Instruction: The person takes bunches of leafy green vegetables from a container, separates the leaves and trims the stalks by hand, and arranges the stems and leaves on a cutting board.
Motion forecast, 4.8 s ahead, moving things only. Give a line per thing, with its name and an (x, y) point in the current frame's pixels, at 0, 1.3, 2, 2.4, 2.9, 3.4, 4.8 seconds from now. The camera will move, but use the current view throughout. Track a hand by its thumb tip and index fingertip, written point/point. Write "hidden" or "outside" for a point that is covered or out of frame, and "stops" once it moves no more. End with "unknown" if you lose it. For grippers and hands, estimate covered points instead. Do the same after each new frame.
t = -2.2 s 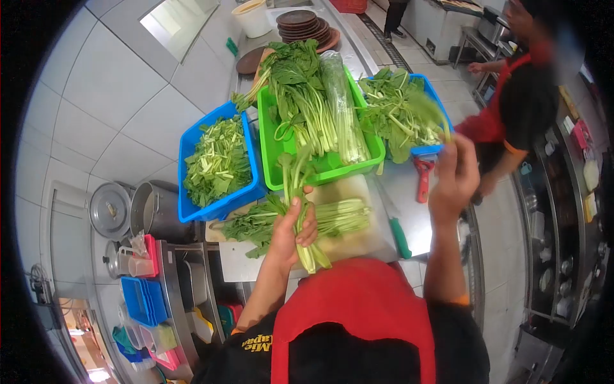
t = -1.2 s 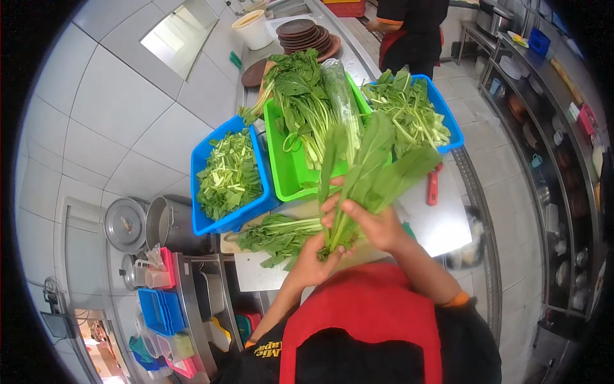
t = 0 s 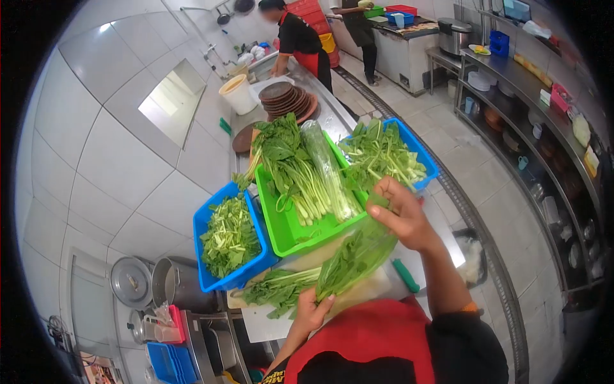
bunch of leafy greens: (350, 261) (269, 261) (325, 229) (311, 254) (285, 246) (283, 255) (307, 252)
left hand: (332, 291)/(331, 296) (249, 242)/(257, 250) (295, 240)/(292, 237) (322, 249)/(322, 239) (318, 243)/(304, 221) (277, 239)/(280, 225) (268, 263)/(238, 260)
right hand: (370, 207)/(373, 199) (319, 290)/(316, 278) (340, 274)/(339, 255) (334, 268)/(332, 261) (348, 245)/(333, 249) (336, 262)/(330, 262) (370, 262)/(366, 271)

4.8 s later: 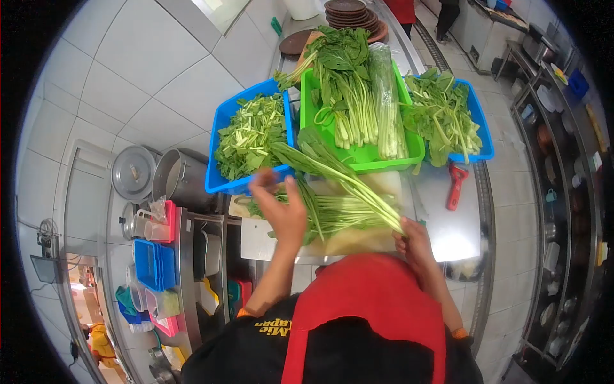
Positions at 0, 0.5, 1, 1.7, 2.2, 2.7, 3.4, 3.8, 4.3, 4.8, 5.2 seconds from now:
bunch of leafy greens: (341, 178) (330, 196) (341, 176) (288, 179) (213, 226) (228, 235) (235, 235) (259, 231) (307, 219) (319, 195) hidden
loose green leaf with stem: hidden hidden hidden hidden (308, 203) (327, 203) (346, 215) hidden hidden hidden hidden
left hand: (296, 177)/(260, 165) (328, 181)/(338, 184) (355, 203)/(358, 210) (279, 182)/(298, 181) (189, 218)/(201, 204) (206, 223)/(217, 214) (212, 218)/(223, 210) (230, 220)/(242, 212) (283, 208)/(288, 206) (275, 189)/(274, 185) (368, 220)/(361, 185)
right hand: (404, 215)/(395, 223) (379, 237)/(378, 229) (359, 162)/(360, 148) (468, 115)/(479, 108) (324, 239)/(320, 234) (367, 202)/(364, 196) (384, 205)/(382, 203) (355, 224)/(348, 214) (374, 209)/(369, 202) (385, 183)/(381, 174) (388, 185)/(382, 180)

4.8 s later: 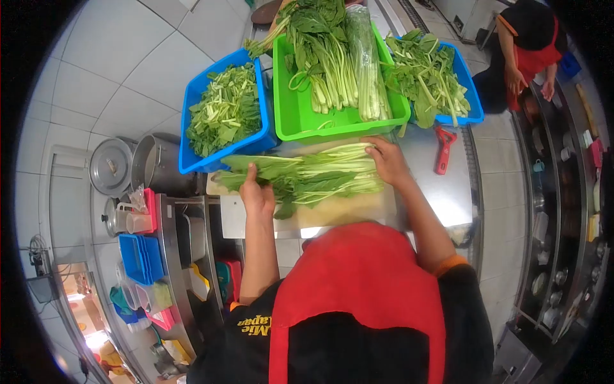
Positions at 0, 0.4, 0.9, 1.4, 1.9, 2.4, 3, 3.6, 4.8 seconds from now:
pile of long-stemmed greens: (312, 178) (304, 174) (299, 173) (306, 169) (312, 174) (301, 178) (317, 188) stops
leafy vegetable stalk cluster: hidden hidden hidden hidden (290, 18) outside (450, 102) (441, 57) outside
left hand: (250, 162)/(249, 158) (353, 187)/(343, 149) (359, 186)/(355, 152) (331, 97)/(319, 102) (288, 34)/(274, 34) unknown
right hand: (369, 146)/(364, 138) (372, 149)/(365, 144) (366, 161)/(365, 151) (370, 158)/(368, 150) (373, 159)/(371, 151) (373, 163)/(371, 154) (463, 133)/(485, 105) (463, 77)/(439, 50) outside

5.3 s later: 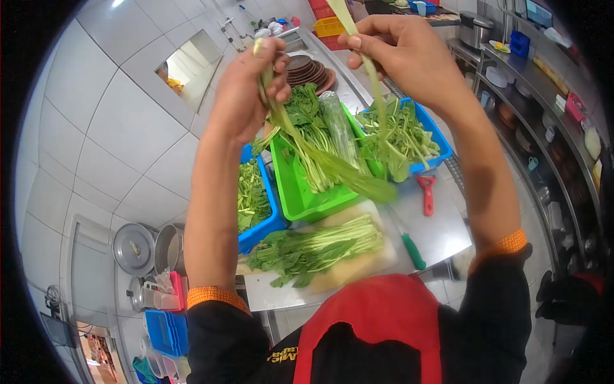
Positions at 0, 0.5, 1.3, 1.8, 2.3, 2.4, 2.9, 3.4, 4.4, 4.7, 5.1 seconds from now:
leafy vegetable stalk cluster: (302, 144) (305, 144) (255, 144) (311, 223) (289, 252) (289, 250) (295, 217) (309, 173) (412, 206) (419, 176) (397, 166)
long green stem with leaf: (376, 86) (332, 135) (292, 118) (335, 194) (331, 236) (334, 234) hidden hidden hidden hidden hidden
left hand: (265, 33)/(286, 48) (336, 71)/(347, 82) (221, 44)/(227, 51) (333, 222)/(326, 220) (294, 251)/(291, 244) (294, 246)/(290, 237) (275, 193)/(289, 191) (253, 127)/(273, 124) (395, 145)/(397, 137) (422, 168)/(430, 170) (372, 195)/(387, 193)
right hand: (349, 37)/(348, 45) (375, 19)/(385, 17) (353, 175)/(334, 185) (345, 174)/(346, 170) (363, 218)/(365, 217) (365, 219)/(365, 220) (316, 243)/(306, 218) (345, 195)/(336, 180) (415, 210)/(411, 202) (433, 162)/(434, 163) (442, 83)/(445, 93)

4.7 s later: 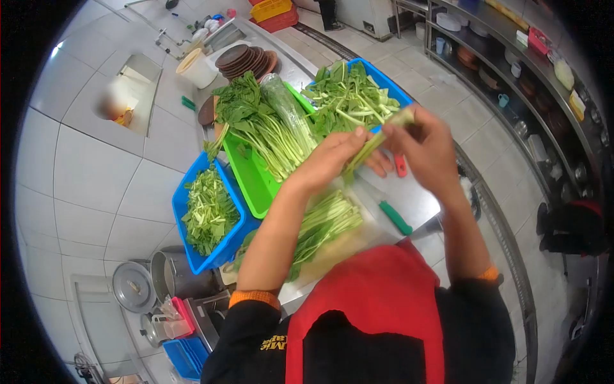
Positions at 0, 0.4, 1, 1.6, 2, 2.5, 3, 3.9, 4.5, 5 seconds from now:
pile of long-stemmed greens: (317, 228) (317, 228) (317, 228) (317, 228) (317, 228) (317, 228) (317, 228) (277, 230) (277, 237) (277, 238)
leafy vegetable stalk cluster: (374, 144) (342, 140) (348, 136) (365, 129) (378, 136) (414, 115) (409, 116) (302, 219) hidden hidden
left hand: (374, 135)/(386, 134) (321, 181)/(341, 173) (324, 203)/(326, 174) (320, 198)/(319, 169) (338, 196)/(337, 204) (395, 242)/(390, 243) (361, 112)/(353, 90) (274, 241)/(266, 230) (319, 217)/(316, 200) (319, 217)/(315, 201)
right hand: (386, 124)/(388, 125) (375, 31)/(383, 43) (391, 37)/(392, 50) (421, 44)/(406, 48) (418, 55)/(407, 62) (449, 85)/(442, 89) (454, 91)/(444, 93) (341, 205)/(336, 202) (348, 213)/(345, 208) (356, 209)/(348, 202)

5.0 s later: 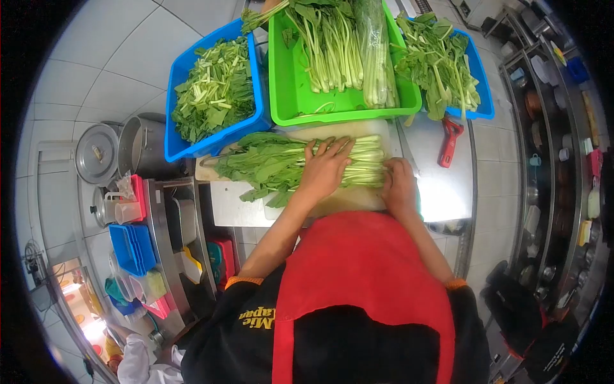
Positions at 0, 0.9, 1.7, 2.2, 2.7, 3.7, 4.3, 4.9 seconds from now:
pile of long-stemmed greens: (297, 165) (291, 167) (275, 173) (267, 175) (274, 167) (282, 166) (272, 168) (272, 168)
small leafy green sprig: hidden hidden hidden hidden hidden (344, 66) (307, 131) (320, 118)
left hand: (348, 158)/(353, 138) (368, 179)/(362, 136) (347, 174)/(343, 137) (340, 187)/(338, 151) (345, 188)/(342, 146) (314, 178)/(318, 166) (314, 144)/(326, 135) (314, 151)/(324, 167)
right hand: (390, 172)/(389, 162) (385, 147)/(384, 133) (360, 146)/(361, 135) (361, 153)/(361, 141) (366, 152)/(367, 134) (344, 69)/(349, 63) (337, 148)/(337, 140) (437, 70)/(449, 53)

